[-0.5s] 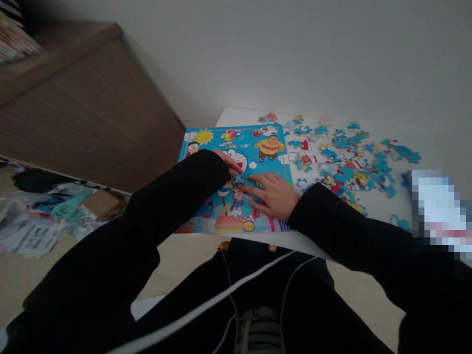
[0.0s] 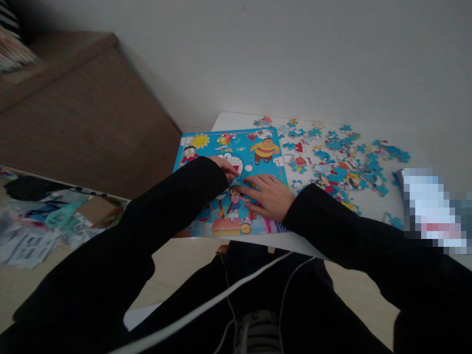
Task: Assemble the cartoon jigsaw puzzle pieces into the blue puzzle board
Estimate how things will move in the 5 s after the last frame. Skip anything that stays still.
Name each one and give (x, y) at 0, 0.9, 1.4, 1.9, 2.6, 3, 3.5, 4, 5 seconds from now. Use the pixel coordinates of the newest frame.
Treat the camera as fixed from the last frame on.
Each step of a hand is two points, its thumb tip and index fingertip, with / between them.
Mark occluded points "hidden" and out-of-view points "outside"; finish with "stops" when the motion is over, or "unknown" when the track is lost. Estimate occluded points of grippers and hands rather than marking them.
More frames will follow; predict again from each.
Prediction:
blue patterned puzzle piece: hidden hidden (382, 188) (377, 187) (250, 196) (238, 204) (234, 203) stops
left hand: (233, 176)/(235, 174) (241, 200)/(238, 180) (241, 199)/(241, 180) (218, 222)/(220, 207) (242, 234)/(240, 214) (234, 216)/(229, 205) (222, 206)/(229, 200) (225, 203)/(230, 196) (231, 206)/(235, 201)
right hand: (245, 203)/(235, 189) (285, 199)/(270, 184) (373, 191)/(378, 179) (373, 193)/(383, 183) (249, 210)/(240, 191) (245, 206)/(235, 198) (248, 206)/(239, 205) stops

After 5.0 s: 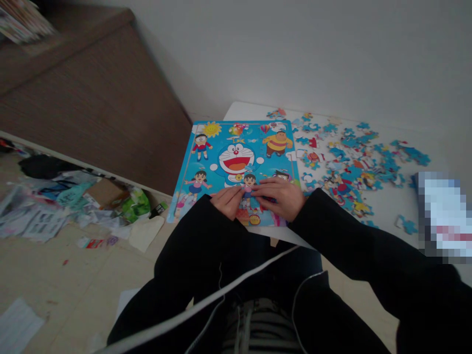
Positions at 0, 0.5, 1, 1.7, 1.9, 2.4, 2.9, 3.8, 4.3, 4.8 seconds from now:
left hand: (241, 196)/(245, 191) (237, 208)/(235, 188) (220, 206)/(219, 197) (235, 186)/(236, 177) (236, 185)/(238, 179) (232, 188)/(236, 180) (231, 185)/(237, 180) (230, 180)/(238, 180) (238, 184)/(240, 177) (238, 187)/(240, 172)

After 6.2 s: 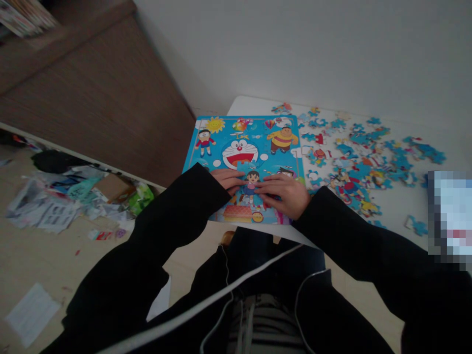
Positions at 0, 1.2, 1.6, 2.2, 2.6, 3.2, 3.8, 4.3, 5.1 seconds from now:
puzzle piece with a black patch: hidden hidden hidden (369, 181) (392, 193) (401, 198) (397, 213) stops
left hand: (239, 185)/(245, 184) (242, 179)/(245, 172) (238, 182)/(243, 170) (240, 183)/(245, 169) stops
right hand: (261, 194)/(251, 193) (309, 204)/(297, 201) (407, 186)/(399, 176) (366, 186)/(358, 172) (378, 192)/(372, 186) (398, 203)/(390, 189) (403, 199)/(396, 182) (426, 158)/(421, 153) (404, 158)/(400, 146)

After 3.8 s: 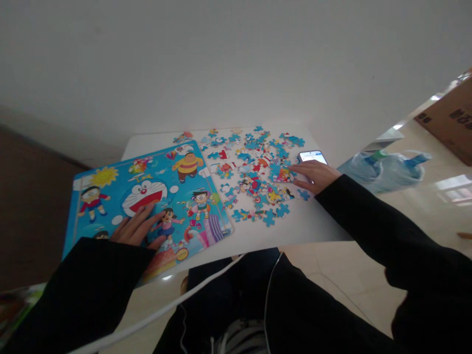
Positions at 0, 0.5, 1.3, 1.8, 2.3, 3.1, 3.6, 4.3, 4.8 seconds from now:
blue and pink puzzle piece: (285, 137) (285, 137) (286, 140) (283, 142) (173, 239) (162, 251) (163, 249) stops
left hand: (159, 230)/(161, 213) (158, 232)/(161, 213) (162, 234)/(164, 213) (162, 242)/(159, 219) (156, 269)/(150, 268) (153, 262)/(157, 253) (161, 258)/(157, 256) (146, 260)/(162, 255) (156, 261)/(162, 253)
right hand: (292, 181)/(286, 170) (295, 147)/(294, 144) (287, 150)/(284, 142) (282, 148)/(282, 144) (167, 245)/(180, 230) (176, 249)/(175, 242) stops

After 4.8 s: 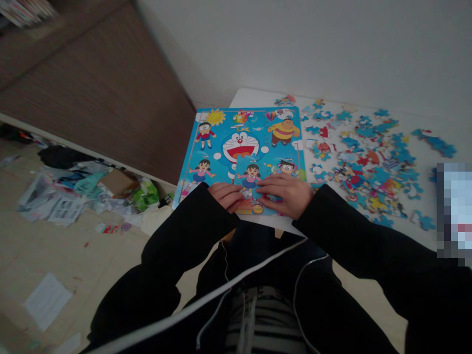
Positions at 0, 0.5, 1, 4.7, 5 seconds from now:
blue and pink puzzle piece: (247, 194) (249, 194) (207, 185) stops
left hand: (241, 200)/(244, 196) (241, 198)/(245, 194) (195, 191)/(195, 189) (193, 177)/(194, 163) (212, 154)/(209, 148)

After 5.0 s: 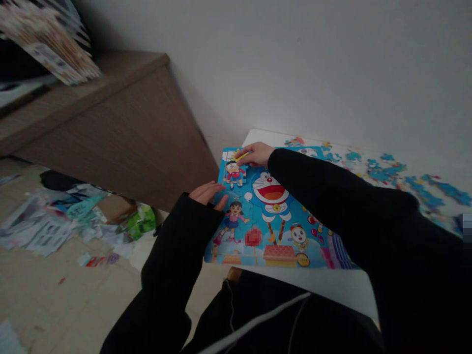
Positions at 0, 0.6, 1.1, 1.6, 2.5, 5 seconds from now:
left hand: (227, 194)/(224, 188) (232, 198)/(227, 189) (232, 199)/(230, 183) (234, 201)/(232, 184) (229, 198)/(227, 182) (283, 256)/(290, 228)
right hand: (237, 162)/(234, 157) (233, 178)/(231, 169) (236, 183)/(235, 173) (239, 184)/(235, 174) (253, 168)/(244, 156) (440, 275)/(436, 249)

